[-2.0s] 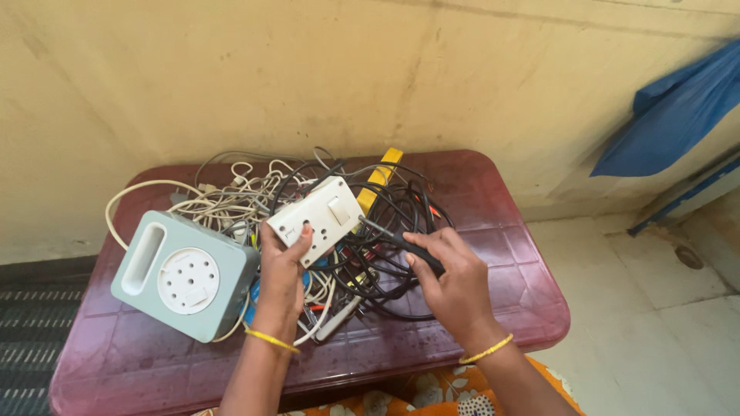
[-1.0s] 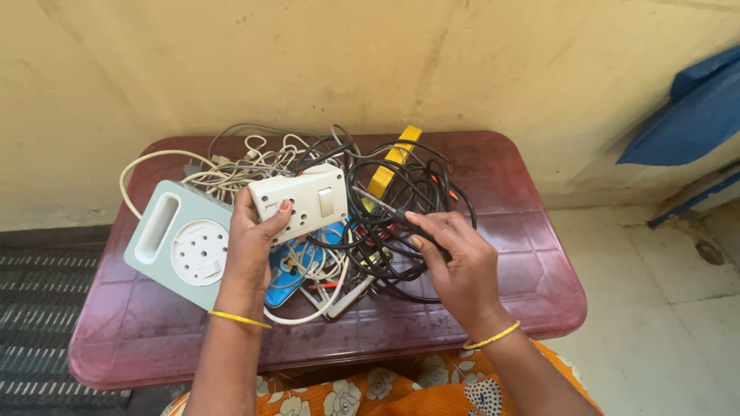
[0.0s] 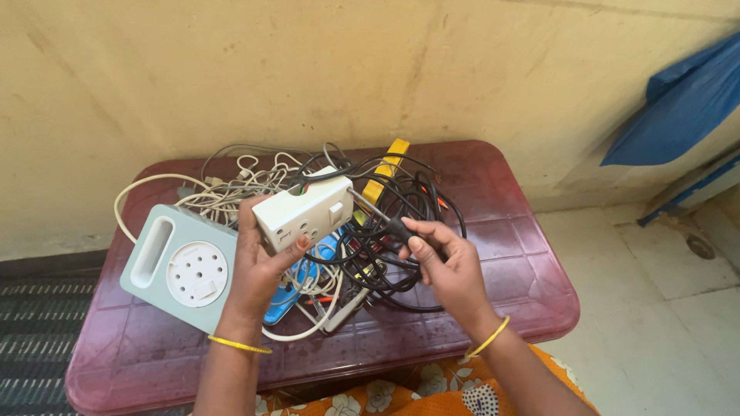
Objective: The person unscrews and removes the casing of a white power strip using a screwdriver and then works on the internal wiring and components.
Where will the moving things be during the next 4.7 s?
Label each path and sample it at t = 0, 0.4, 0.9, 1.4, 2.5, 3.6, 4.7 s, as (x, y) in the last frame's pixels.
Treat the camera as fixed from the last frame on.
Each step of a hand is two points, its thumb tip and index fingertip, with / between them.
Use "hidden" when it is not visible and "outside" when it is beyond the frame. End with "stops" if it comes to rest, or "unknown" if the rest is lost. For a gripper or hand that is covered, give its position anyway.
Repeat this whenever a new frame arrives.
black-handled screwdriver: (394, 225) (390, 228) (387, 224) (387, 221) (383, 229) (387, 224) (351, 253)
left hand: (310, 241)/(277, 201) (299, 230)/(280, 207) (290, 227)/(278, 211) (295, 230)/(281, 211) (300, 232)/(283, 215) (301, 230)/(284, 212) (318, 240)/(296, 213)
right hand: (413, 242)/(403, 224) (405, 247)/(400, 226) (410, 246)/(404, 223) (414, 242)/(405, 221) (402, 254)/(396, 230) (403, 249)/(400, 221) (371, 278)/(368, 250)

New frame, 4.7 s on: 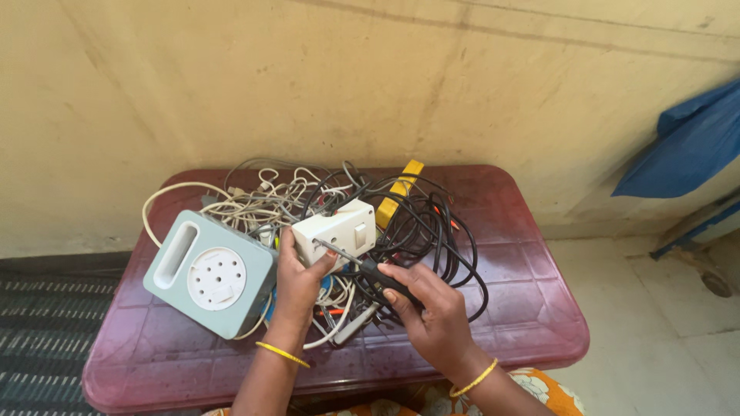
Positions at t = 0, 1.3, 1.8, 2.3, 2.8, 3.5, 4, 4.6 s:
white switch and socket box: (335, 232) (339, 237) (347, 231) (336, 231) (336, 225) (332, 220) stops
black-handled screwdriver: (368, 268) (363, 271) (381, 277) (384, 267) (375, 290) (366, 289) stops
left hand: (335, 255)/(314, 228) (340, 253)/(314, 224) (351, 253)/(321, 225) (322, 240)/(314, 223) (309, 226)/(312, 216) (308, 225)/(307, 215) (304, 223)/(303, 211) (317, 225)/(301, 212)
right hand: (386, 294)/(384, 266) (385, 300)/(380, 268) (408, 287)/(394, 278) (408, 293)/(401, 268) (396, 312)/(390, 286) (389, 312)/(383, 285) (385, 310)/(381, 285) (377, 312)/(379, 285)

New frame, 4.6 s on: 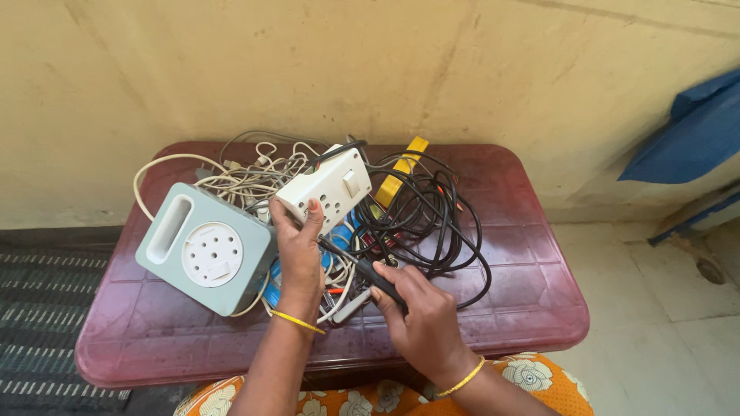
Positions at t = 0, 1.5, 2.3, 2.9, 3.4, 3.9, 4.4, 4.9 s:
white switch and socket box: (326, 192) (325, 196) (323, 198) (323, 200) (356, 214) (391, 218) (420, 188) (420, 190)
black-handled screwdriver: (363, 268) (362, 266) (363, 268) (352, 278) (433, 211) (436, 253) (448, 239) (449, 239)
grey-green extension reel with handle: (205, 248) (205, 248) (205, 248) (205, 248) (205, 248) (205, 248) (210, 246) (227, 240)
left hand: (314, 201)/(297, 186) (305, 200)/(301, 192) (307, 203)/(298, 193) (295, 199)/(296, 190) (325, 210)/(330, 198) (288, 223)/(258, 189) (171, 262)/(171, 271) (200, 246)/(195, 258)
right hand: (376, 292)/(379, 264) (367, 288)/(374, 255) (368, 286)/(380, 260) (375, 274)/(367, 280) (420, 224)/(419, 216) (426, 214)/(417, 219) (455, 194)/(440, 200) (455, 197)/(442, 202)

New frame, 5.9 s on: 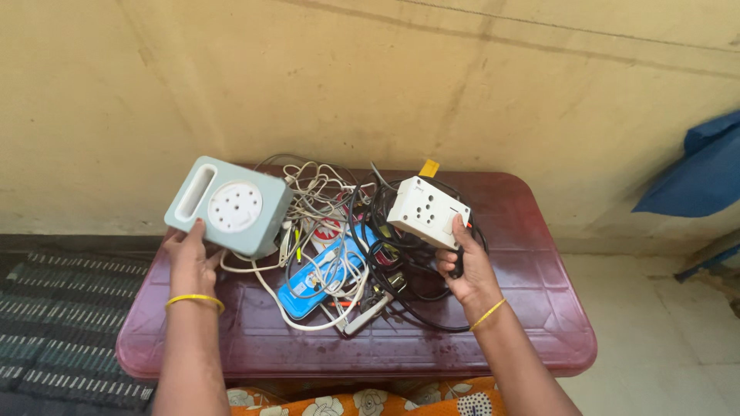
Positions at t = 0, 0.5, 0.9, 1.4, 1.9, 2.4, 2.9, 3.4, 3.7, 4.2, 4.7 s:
white switch and socket box: (429, 213) (438, 207) (445, 205) (453, 205) (479, 203) (470, 203) (413, 236) (343, 210) (334, 219) (336, 221) (342, 223)
black-handled screwdriver: (460, 257) (467, 250) (473, 249) (480, 248) (506, 236) (503, 234) (458, 233) (450, 225) (444, 207) (414, 246) (413, 246)
grey-green extension reel with handle: (228, 207) (237, 247) (225, 244) stops
flat bright blue case: (327, 270) (327, 270) (327, 270) (355, 261) (356, 216) (360, 230) (324, 255) stops
left hand: (201, 223)/(195, 217) (210, 241)/(162, 217) (341, 286)/(340, 234) (359, 285)/(349, 218) (352, 248)/(310, 187) (352, 258)/(339, 206) (396, 239)/(391, 208) (320, 208)/(329, 198) (305, 204)/(317, 201) (311, 210)/(322, 203) (321, 221)/(325, 206)
right hand: (461, 218)/(448, 222) (469, 211)/(456, 217) (479, 209)/(465, 216) (486, 209)/(473, 215) (509, 206)/(501, 216) (507, 207)/(494, 214) (448, 234)/(442, 229) (446, 240)/(453, 213) (445, 229)/(453, 204) (419, 261)/(422, 240) (420, 262)/(422, 244)

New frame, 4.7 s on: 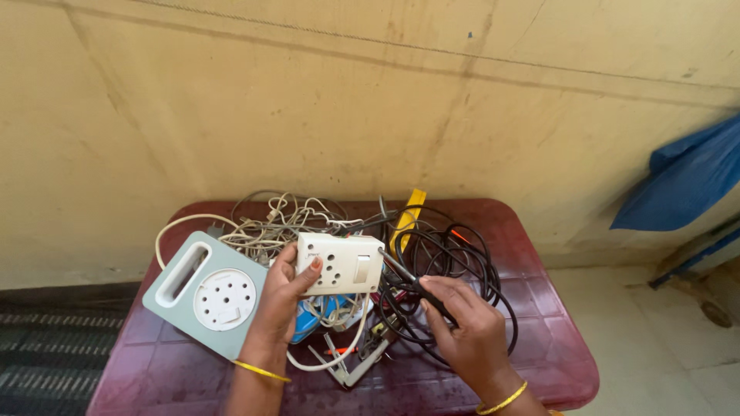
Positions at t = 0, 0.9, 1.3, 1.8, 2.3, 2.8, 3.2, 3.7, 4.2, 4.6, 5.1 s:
white switch and socket box: (340, 263) (339, 269) (337, 267) (331, 269) (334, 269) (335, 263) (357, 263) (367, 260) (341, 262) (343, 257) (376, 265)
black-handled screwdriver: (419, 287) (422, 287) (421, 287) (423, 282) (425, 279) (424, 277) (440, 277) (447, 271) (426, 272) (423, 264) (464, 268)
left hand: (319, 264)/(321, 246) (328, 273)/(319, 247) (330, 276)/(318, 249) (315, 269)/(309, 249) (323, 275)/(313, 252) (317, 269)/(310, 242) (336, 265)/(333, 245) (357, 268)/(346, 245) (332, 265)/(322, 244) (329, 266)/(315, 241) (347, 269)/(349, 245)
right hand: (427, 302)/(428, 284) (434, 308)/(433, 287) (432, 305)/(429, 284) (443, 298)/(445, 284) (441, 297)/(451, 284) (446, 282)/(439, 273) (452, 297)/(456, 282) (460, 280)/(453, 269) (445, 293)/(444, 273) (448, 275)/(437, 270) (481, 297)/(483, 284)

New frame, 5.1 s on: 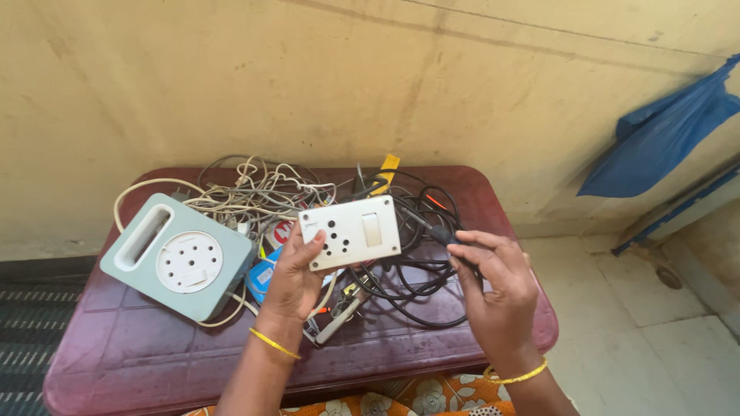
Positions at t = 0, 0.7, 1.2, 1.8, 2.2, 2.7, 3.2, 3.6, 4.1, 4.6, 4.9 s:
white switch and socket box: (349, 232) (356, 235) (346, 236) (329, 240) stops
black-handled screwdriver: (437, 232) (448, 241) (432, 244) (403, 239) (408, 240) (402, 226) (404, 228) (410, 222) (413, 218) (406, 223) (406, 225)
left hand: (319, 236)/(322, 212) (339, 237)/(333, 215) (333, 240)/(323, 215) (319, 249)/(311, 222) (327, 259)/(317, 222) (324, 253)/(314, 217) (320, 254)/(311, 221) stops
right hand: (453, 261)/(456, 248) (458, 269)/(466, 258) (442, 270)/(447, 259) (414, 253)/(417, 239) (411, 252)/(420, 237) (403, 232)/(409, 224) (407, 230)/(409, 227) (424, 228)/(433, 222) (422, 222)/(438, 216) (419, 237)/(420, 221) (417, 228)/(419, 219)

